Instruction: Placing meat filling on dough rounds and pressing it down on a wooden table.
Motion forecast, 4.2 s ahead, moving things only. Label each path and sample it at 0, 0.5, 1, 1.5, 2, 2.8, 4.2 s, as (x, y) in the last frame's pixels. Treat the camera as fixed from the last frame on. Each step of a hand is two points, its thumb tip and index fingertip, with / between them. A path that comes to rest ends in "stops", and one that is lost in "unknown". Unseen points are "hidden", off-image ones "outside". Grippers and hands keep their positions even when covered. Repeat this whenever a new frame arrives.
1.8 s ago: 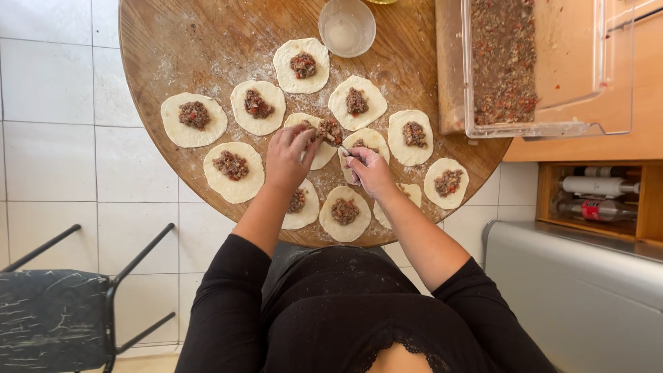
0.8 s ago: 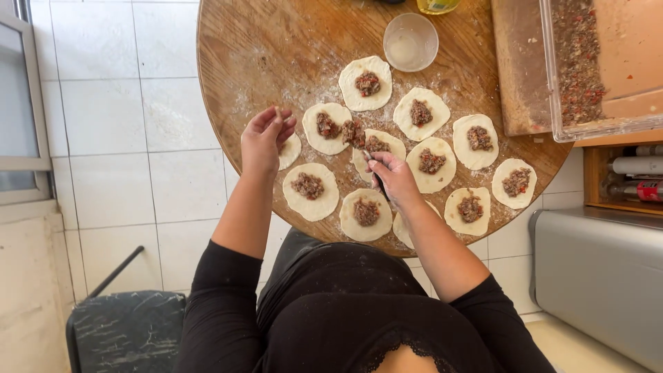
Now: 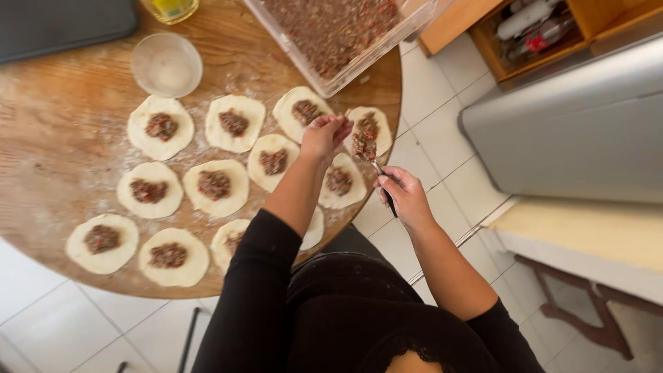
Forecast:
metal spoon with black handle: (379, 172) (381, 128) (276, 118) (217, 112) (226, 113) (292, 133) (282, 201)
left hand: (339, 117)/(337, 119) (308, 118)/(306, 115) (208, 136)/(199, 130) (190, 103)/(181, 89) (181, 106)/(174, 93) (183, 173)/(176, 166) (269, 212)/(243, 199)
right hand: (381, 177)/(375, 172) (386, 131)/(378, 128) (283, 121)/(277, 118) (220, 118)/(217, 111) (232, 120)/(228, 113) (301, 143)/(295, 136) (292, 204)/(281, 199)

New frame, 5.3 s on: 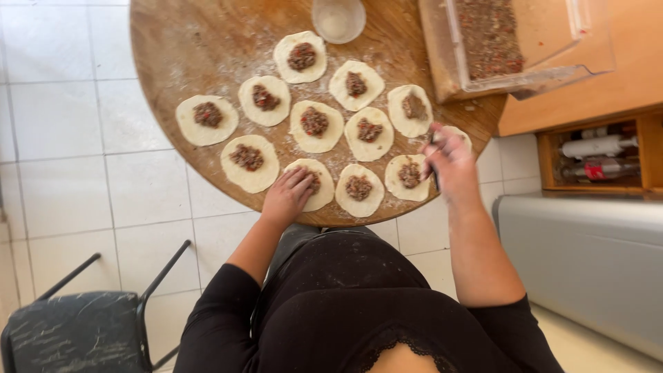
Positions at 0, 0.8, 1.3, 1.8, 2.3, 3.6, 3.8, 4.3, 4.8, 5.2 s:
metal spoon with black handle: (429, 137) (467, 77) (476, 121) stops
left hand: (311, 190)/(311, 175) (301, 176)/(291, 160) (225, 172)/(216, 152) (209, 166)/(200, 133) (201, 180)/(204, 151) (252, 162)/(254, 135) (249, 156)/(251, 128) (247, 168)/(253, 139) (243, 151)/(246, 120) (267, 101)/(276, 71)
right hand: (429, 149)/(432, 127) (465, 53)/(473, 54) (337, 163)/(363, 132) (214, 183)/(233, 147) (199, 195)/(216, 155) (252, 170)/(265, 138) (254, 176)/(264, 143) (243, 185)/(259, 149) (248, 163)/(269, 132) (264, 112)/(282, 81)

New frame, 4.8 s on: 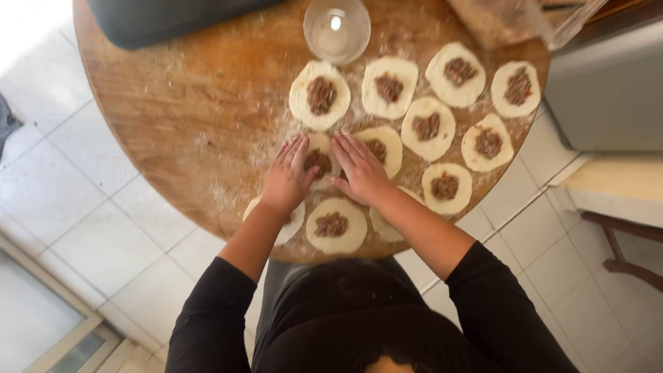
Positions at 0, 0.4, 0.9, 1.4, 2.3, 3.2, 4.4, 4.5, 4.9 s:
left hand: (316, 168)/(305, 137) (311, 107)/(306, 71) (316, 106)/(308, 69) (340, 151)/(325, 113) (381, 174)/(380, 134) (356, 231)/(354, 206) (364, 230)/(356, 194) (387, 234)/(382, 201) (405, 222)/(404, 194)
right hand: (328, 178)/(332, 137) (316, 120)/(318, 79) (317, 137)/(314, 89) (382, 172)/(395, 132) (383, 185)/(390, 145) (358, 243)/(368, 205) (377, 238)/(384, 196) (403, 219)/(420, 182) (417, 232)/(416, 192)

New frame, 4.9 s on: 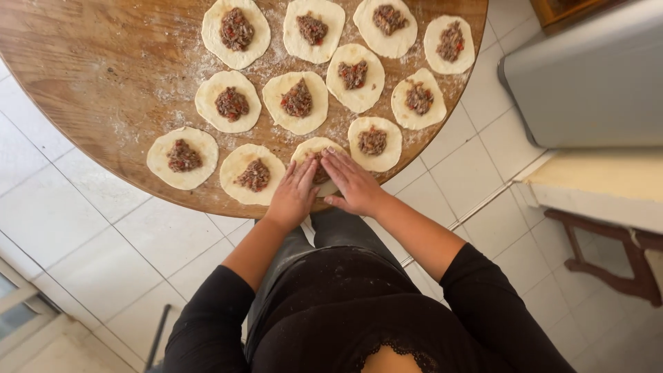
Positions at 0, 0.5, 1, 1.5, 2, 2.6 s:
left hand: (317, 188)/(313, 158) (321, 167)/(303, 134) (318, 119)/(304, 70) (372, 94)/(359, 61) (375, 93)/(360, 53) (325, 49)/(311, 10)
right hand: (325, 197)/(324, 155) (329, 167)/(329, 126) (322, 113)/(327, 68) (374, 99)/(368, 59) (382, 112)/(366, 72) (332, 60)/(326, 16)

